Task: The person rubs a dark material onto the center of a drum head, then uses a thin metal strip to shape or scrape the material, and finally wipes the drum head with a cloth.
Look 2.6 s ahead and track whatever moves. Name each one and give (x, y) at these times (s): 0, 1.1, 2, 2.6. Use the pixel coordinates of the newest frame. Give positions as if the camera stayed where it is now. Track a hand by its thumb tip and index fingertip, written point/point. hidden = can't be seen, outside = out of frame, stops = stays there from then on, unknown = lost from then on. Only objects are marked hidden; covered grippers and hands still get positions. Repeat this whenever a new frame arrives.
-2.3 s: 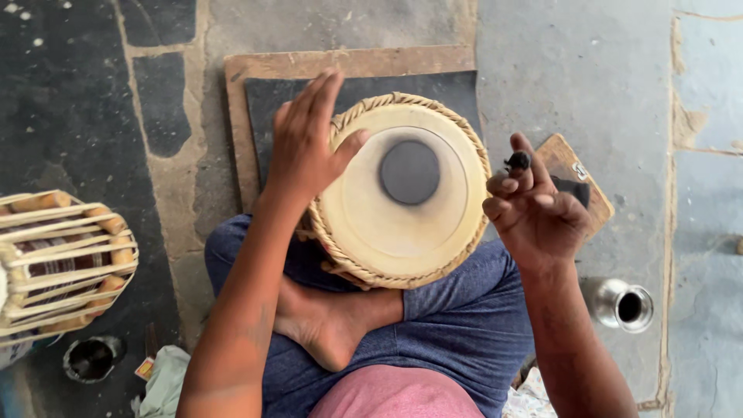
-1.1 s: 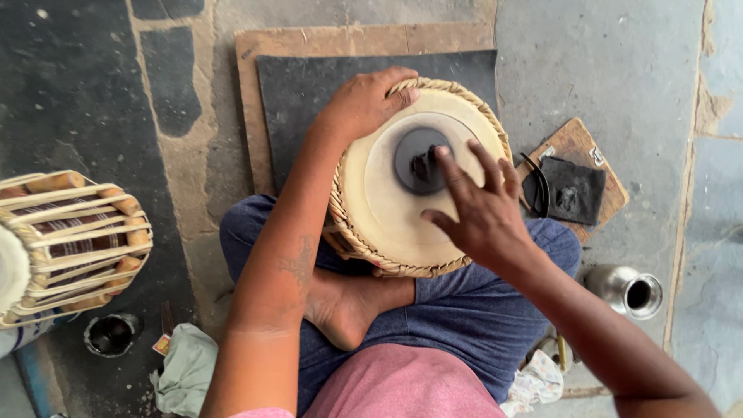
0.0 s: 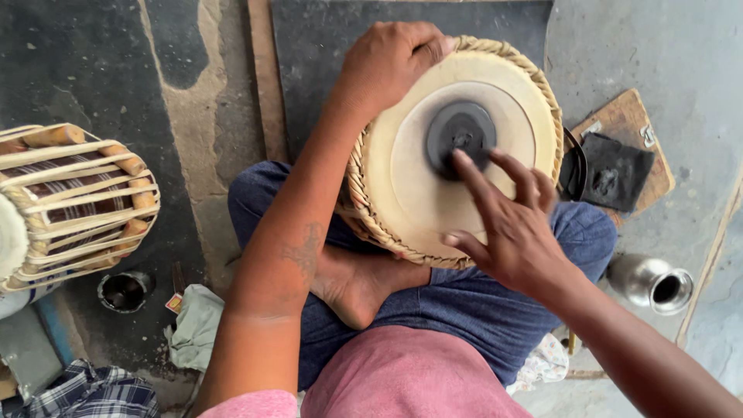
cream-headed tabla drum with braided rim: (453, 154) (452, 144) (449, 140) (450, 136)
left hand: (451, 45)/(439, 43) (422, 36)/(415, 34) (436, 51)/(430, 21) (426, 44)/(407, 35)
right hand: (440, 229)/(464, 144) (432, 222)/(465, 130) (416, 222)/(435, 135) (425, 229)/(452, 139)

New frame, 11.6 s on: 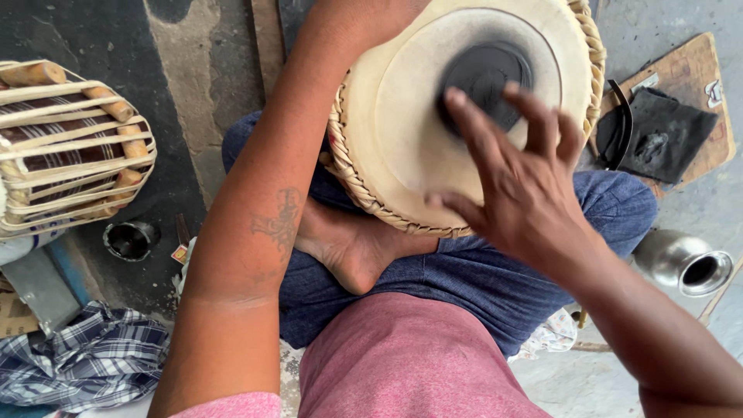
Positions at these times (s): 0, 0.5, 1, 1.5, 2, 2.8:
cream-headed tabla drum with braided rim: hidden hidden (466, 95) (479, 114) (478, 114) (471, 106)
right hand: (428, 201)/(459, 98) (426, 172)/(471, 70) (456, 145)/(517, 57) (489, 219)/(543, 136) (460, 195)/(520, 95) (452, 208)/(482, 105)

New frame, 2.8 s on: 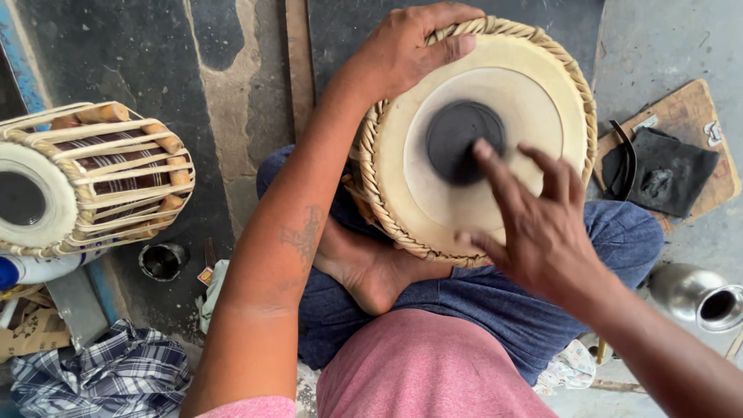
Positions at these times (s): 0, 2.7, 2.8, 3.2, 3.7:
right hand: (458, 235)/(483, 143) (418, 244)/(436, 145) (413, 236)/(434, 136) (454, 210)/(505, 114) (448, 271)/(469, 178)

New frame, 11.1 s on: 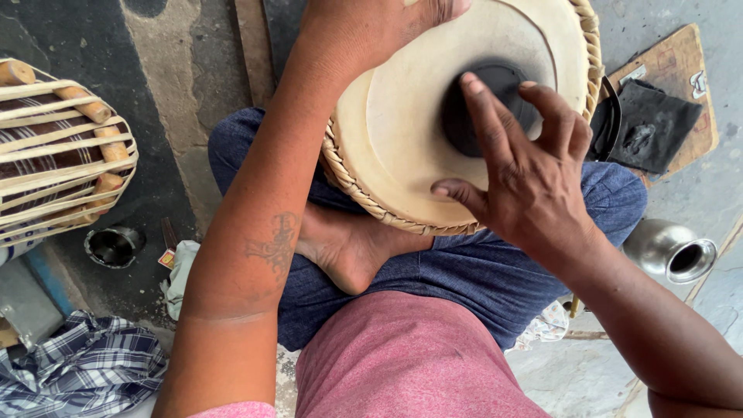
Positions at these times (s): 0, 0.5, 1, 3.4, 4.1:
right hand: (430, 192)/(476, 83) (457, 188)/(503, 120) (481, 210)/(504, 109) (430, 162)/(493, 36) (457, 234)/(481, 127)

